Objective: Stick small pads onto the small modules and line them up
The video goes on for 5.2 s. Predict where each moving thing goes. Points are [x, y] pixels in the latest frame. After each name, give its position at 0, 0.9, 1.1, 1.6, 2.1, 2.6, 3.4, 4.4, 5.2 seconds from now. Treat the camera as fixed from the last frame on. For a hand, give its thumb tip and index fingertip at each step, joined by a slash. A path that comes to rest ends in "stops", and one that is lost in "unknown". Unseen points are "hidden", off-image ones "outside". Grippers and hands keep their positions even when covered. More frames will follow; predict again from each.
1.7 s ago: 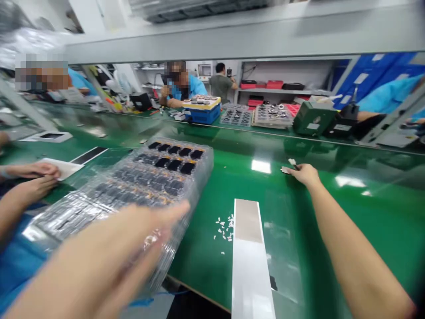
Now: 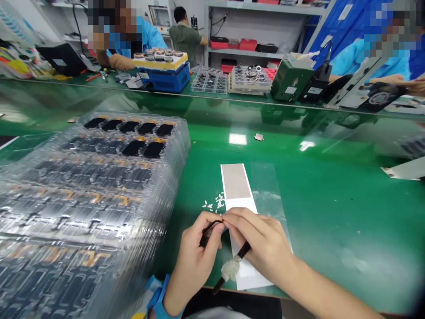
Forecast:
black tweezers with taped grip: [234, 265] [249, 206] [247, 205] [244, 217] [249, 195] [279, 184] [319, 209] [314, 240] [326, 256]
small black display module: [211, 230] [214, 226] [214, 224] [215, 224] [218, 225] [229, 221] [247, 215] [256, 228] [256, 240]
small grey adhesive pad: hidden hidden hidden hidden hidden [247, 194] [263, 210] [252, 225] hidden
left hand: [221, 224]/[224, 228] [217, 222]/[213, 226] [215, 221]/[214, 226] [213, 219]/[214, 224] [218, 222]/[218, 226] [249, 227]/[258, 224] [249, 213]/[249, 213] [248, 219]/[247, 223] [256, 243]/[257, 247]
right hand: [232, 224]/[222, 220] [219, 223]/[223, 228] [219, 220]/[221, 227] [217, 219]/[223, 227] [237, 199]/[237, 212] [262, 184]/[262, 188] [297, 203]/[303, 204] [289, 229]/[293, 232] [292, 249]/[287, 247]

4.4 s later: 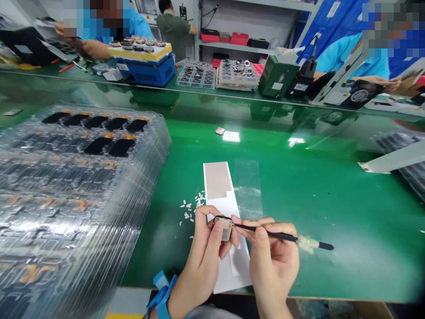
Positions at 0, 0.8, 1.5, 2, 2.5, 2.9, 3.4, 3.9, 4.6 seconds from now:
black tweezers with taped grip: [283, 237] [298, 251] [295, 257] [303, 254] [331, 282] [318, 292] [303, 279] [297, 271] [293, 273]
small black display module: [223, 228] [235, 238] [248, 254] [244, 248] [250, 249] [240, 249] [236, 236] [233, 230] [231, 228]
left hand: [220, 218]/[221, 222] [231, 241]/[233, 245] [239, 262]/[246, 264] [241, 250]/[244, 253] [243, 247]/[258, 235] [237, 241]/[252, 226] [237, 239]/[245, 207] [233, 236]/[243, 206] [231, 236]/[240, 203]
right hand: [260, 227]/[264, 230] [267, 245]/[264, 243] [265, 253]/[269, 251] [278, 249]/[285, 252] [290, 265]/[311, 273] [274, 266]/[299, 281] [262, 251]/[281, 263] [259, 247]/[277, 257] [256, 248]/[270, 257]

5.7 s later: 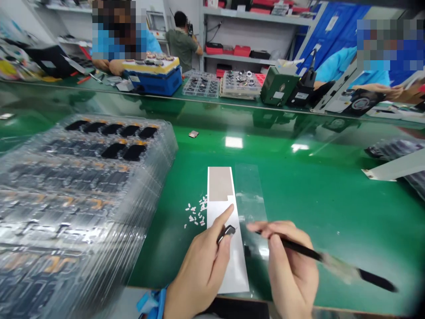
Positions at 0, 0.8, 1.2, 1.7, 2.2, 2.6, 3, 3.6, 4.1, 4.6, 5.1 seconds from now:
black tweezers with taped grip: [317, 257] [265, 138] [268, 161] [267, 235] [229, 260] [228, 251] [205, 210] [239, 217] [238, 225] [238, 229] [269, 207]
small black display module: [226, 233] [258, 140] [238, 141] stops
small black display module: [113, 151] [113, 151] [112, 152] outside [206, 235] [208, 238] [217, 249] [209, 235] [209, 234] [208, 235] [214, 238]
left hand: [227, 236]/[232, 207] [87, 141]/[93, 142] [129, 147]/[114, 151] outside [216, 232]/[217, 241] [219, 236]/[220, 243] [223, 248]/[224, 254] [208, 231]/[208, 232] [207, 228]/[209, 233] [207, 231]/[208, 232] [216, 236]/[215, 240]
right hand: [272, 235]/[266, 230] [258, 142]/[265, 142] [257, 164]/[259, 168] [241, 222]/[239, 219] [223, 230]/[217, 228] [226, 224]/[222, 230] [212, 208]/[207, 212] [212, 228]/[219, 238] [213, 229]/[218, 239] [215, 229]/[213, 237] [252, 206]/[239, 220]

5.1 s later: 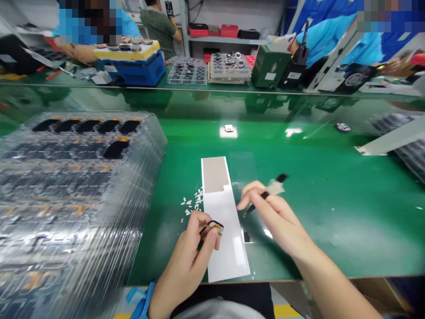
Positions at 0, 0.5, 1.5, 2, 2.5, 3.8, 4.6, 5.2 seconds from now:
black tweezers with taped grip: [266, 194] [252, 180] [288, 194] [286, 225] [283, 224] [277, 223] [296, 239] [289, 235]
small black display module: [212, 230] [231, 230] [217, 215] [221, 222] [219, 220] [220, 222] [241, 238] [238, 236]
small grey adhesive pad: hidden [220, 190] [232, 200] [227, 217] [226, 216] [223, 219] hidden hidden
left hand: [214, 228]/[213, 232] [230, 232]/[237, 228] [222, 212]/[223, 214] [229, 217]/[223, 220] [226, 213]/[219, 218] [215, 215]/[223, 219] [247, 237]/[248, 242] [245, 235]/[245, 240]
right hand: [248, 195]/[236, 211] [235, 184]/[241, 185] [261, 189]/[268, 191] [262, 216]/[269, 218] [261, 215]/[266, 218] [254, 216]/[259, 218] [271, 238]/[272, 237] [266, 234]/[265, 236]

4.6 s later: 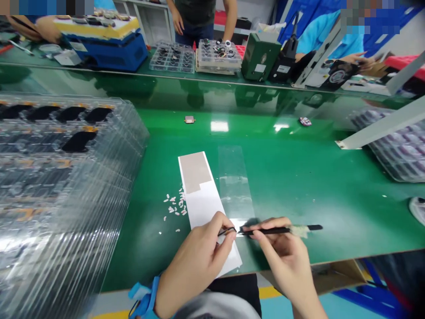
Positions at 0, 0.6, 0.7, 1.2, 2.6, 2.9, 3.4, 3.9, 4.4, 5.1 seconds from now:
black tweezers with taped grip: [279, 230] [273, 226] [274, 227] [303, 254] [281, 238] [280, 239] [280, 241] [278, 249] [280, 246] [277, 246]
small black display module: [226, 232] [231, 228] [230, 229] [230, 233] [209, 219] stops
left hand: [232, 231]/[233, 236] [231, 229]/[231, 234] [231, 229]/[231, 234] [227, 229]/[242, 215] [216, 225]/[222, 191] [216, 225]/[222, 191] [217, 223]/[222, 191] stops
right hand: [255, 230]/[257, 229] [251, 227]/[250, 228] [251, 227]/[252, 228] [269, 243]/[284, 250] [249, 226]/[259, 230] [246, 226]/[258, 230] [246, 227]/[256, 232] [245, 231]/[255, 238] [248, 229]/[257, 237] [241, 228]/[249, 236]

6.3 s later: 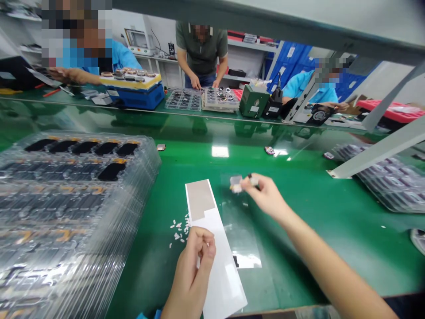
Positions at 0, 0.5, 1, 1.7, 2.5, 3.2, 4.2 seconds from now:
black tweezers with taped grip: [253, 181] [255, 151] [242, 187] [236, 191] [219, 254] [200, 271] [213, 218]
small black display module: [236, 183] [235, 154] stops
small black display module: [112, 171] [112, 171] [112, 171] [112, 170] [201, 241] [182, 241] [193, 253]
left hand: [212, 239]/[213, 246] [211, 238]/[213, 255] unknown
right hand: [239, 182]/[242, 189] [248, 156]/[251, 153] [239, 186]/[238, 178] [238, 189]/[236, 189] [211, 231]/[207, 227] [199, 235]/[189, 230] [192, 229]/[192, 230]

